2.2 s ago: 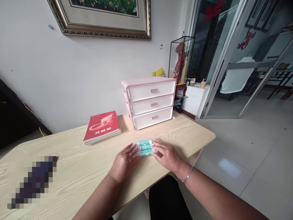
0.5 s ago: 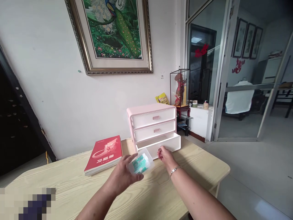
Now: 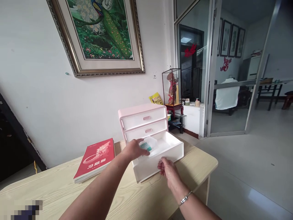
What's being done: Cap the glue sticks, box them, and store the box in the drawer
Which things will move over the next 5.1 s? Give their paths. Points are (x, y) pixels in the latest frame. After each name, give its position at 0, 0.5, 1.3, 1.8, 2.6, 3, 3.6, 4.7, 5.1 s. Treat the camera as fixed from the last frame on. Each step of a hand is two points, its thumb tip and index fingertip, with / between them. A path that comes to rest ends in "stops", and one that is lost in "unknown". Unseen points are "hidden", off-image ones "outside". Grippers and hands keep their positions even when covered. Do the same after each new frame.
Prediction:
clear plastic hinged box: (147, 145) (155, 152) hidden hidden hidden hidden hidden hidden hidden
white drawer with pink handle: (160, 163) (161, 163) (153, 150) (149, 145) stops
left hand: (148, 154)/(143, 140) (152, 152)/(150, 149) (99, 188)/(101, 187) (93, 188)/(97, 187) (53, 181)/(56, 151) (2, 197)/outside (23, 180)/(17, 148) (33, 175)/(27, 146) (35, 176)/(30, 146)
right hand: (162, 158)/(160, 162) (163, 157)/(161, 162) (153, 143)/(154, 149) (149, 140)/(150, 144) (86, 164)/(87, 142) (77, 155)/(81, 129) (82, 150)/(86, 129) (85, 146)/(91, 128) (85, 146)/(91, 127)

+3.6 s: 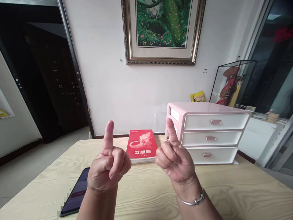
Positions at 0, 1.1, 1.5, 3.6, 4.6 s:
left hand: (118, 160)/(112, 123) (125, 158)/(118, 123) (126, 158)/(120, 124) (147, 194)/(150, 195) (147, 197)/(150, 198)
right hand: (172, 147)/(167, 120) (171, 142)/(166, 119) (172, 143)/(168, 118) (204, 149)/(204, 154) unknown

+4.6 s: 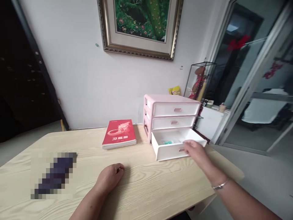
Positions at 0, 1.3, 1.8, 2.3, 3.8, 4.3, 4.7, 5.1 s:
clear plastic hinged box: (168, 142) hidden hidden hidden (138, 181) stops
white drawer with pink handle: hidden (182, 149) (182, 149) (182, 149) (181, 151) (173, 138) stops
left hand: (122, 169)/(125, 170) (120, 169)/(125, 169) (120, 169)/(125, 168) (120, 169)/(125, 168) (121, 168)/(123, 169) (121, 167)/(123, 168) (122, 167)/(124, 169) (125, 177)/(126, 170)

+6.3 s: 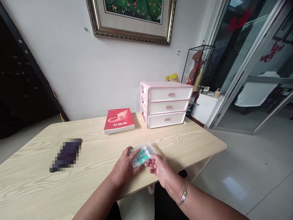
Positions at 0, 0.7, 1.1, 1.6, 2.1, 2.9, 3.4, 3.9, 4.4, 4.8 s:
clear plastic hinged box: (143, 155) (144, 156) (144, 156) (142, 160) (140, 160) (142, 161) stops
green and white glue stick: (142, 156) (142, 156) (142, 156) (142, 159) (140, 161) stops
green and white glue stick: (144, 159) (144, 160) (144, 160) (143, 163) (141, 167) stops
left hand: (140, 166)/(141, 149) (136, 170)/(140, 150) (137, 171)/(141, 151) (136, 154)/(138, 149) (133, 144)/(134, 145) (133, 147)/(134, 152) stops
right hand: (152, 153)/(152, 157) (140, 163)/(139, 167) (140, 161)/(137, 167) (156, 166)/(152, 165) (148, 155)/(144, 151) (145, 160)/(145, 156) (147, 164)/(147, 156) (145, 163)/(146, 158) (146, 160)/(143, 150) (147, 162)/(144, 158)

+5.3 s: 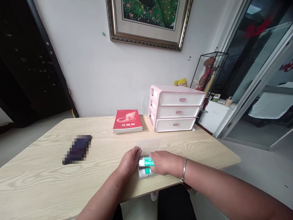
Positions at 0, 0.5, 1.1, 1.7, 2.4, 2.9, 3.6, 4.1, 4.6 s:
clear plastic hinged box: (147, 166) (140, 167) (139, 168) (138, 164) (141, 165) (142, 165) (151, 162) (170, 147) (172, 147)
green and white glue stick: (147, 159) (158, 131) (134, 134) stops
green and white glue stick: (147, 164) (157, 133) (134, 137) stops
green and white glue stick: (147, 172) (147, 172) (147, 172) (137, 169) (160, 128) (137, 139) stops
white glue stick cap: hidden (127, 173) (127, 173) (130, 170) (158, 122) (132, 140) stops
left hand: (141, 150)/(140, 155) (132, 152)/(132, 156) (132, 152)/(132, 156) (132, 149)/(133, 153) (132, 151)/(132, 156) (133, 151)/(132, 156) (141, 149)/(142, 151) (139, 150)/(140, 148) (124, 140)/(125, 142)
right hand: (153, 169)/(153, 164) (159, 137)/(157, 132) (136, 140)/(136, 131) (139, 171)/(138, 165) (159, 129)/(155, 130) (137, 142)/(136, 137) (160, 157)/(158, 154) (179, 145)/(174, 144) (152, 144)/(148, 141)

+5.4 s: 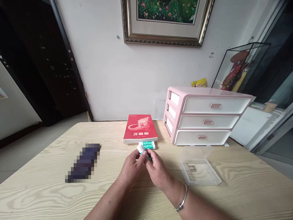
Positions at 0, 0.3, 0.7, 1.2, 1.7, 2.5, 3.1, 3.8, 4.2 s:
green and white glue stick: (145, 153) (143, 154) (148, 162) (148, 164) (148, 165) (135, 155) (140, 158) (142, 154) (142, 154)
white glue stick cap: (141, 149) (146, 150) hidden hidden hidden (158, 153) (158, 150) hidden hidden
left hand: (146, 152)/(148, 152) (148, 156)/(147, 152) (151, 165)/(151, 159) (149, 167)/(148, 165) (153, 171)/(149, 172) (142, 157)/(138, 161) (141, 161)/(142, 155) (145, 153)/(142, 145) (141, 150)/(141, 141)
right hand: (145, 156)/(143, 150) (154, 150)/(150, 150) (151, 150)/(150, 157) (151, 152)/(149, 158) (153, 155)/(149, 156) (162, 146)/(157, 147) (158, 148)/(158, 147) (154, 153)/(153, 145) (157, 149)/(154, 141)

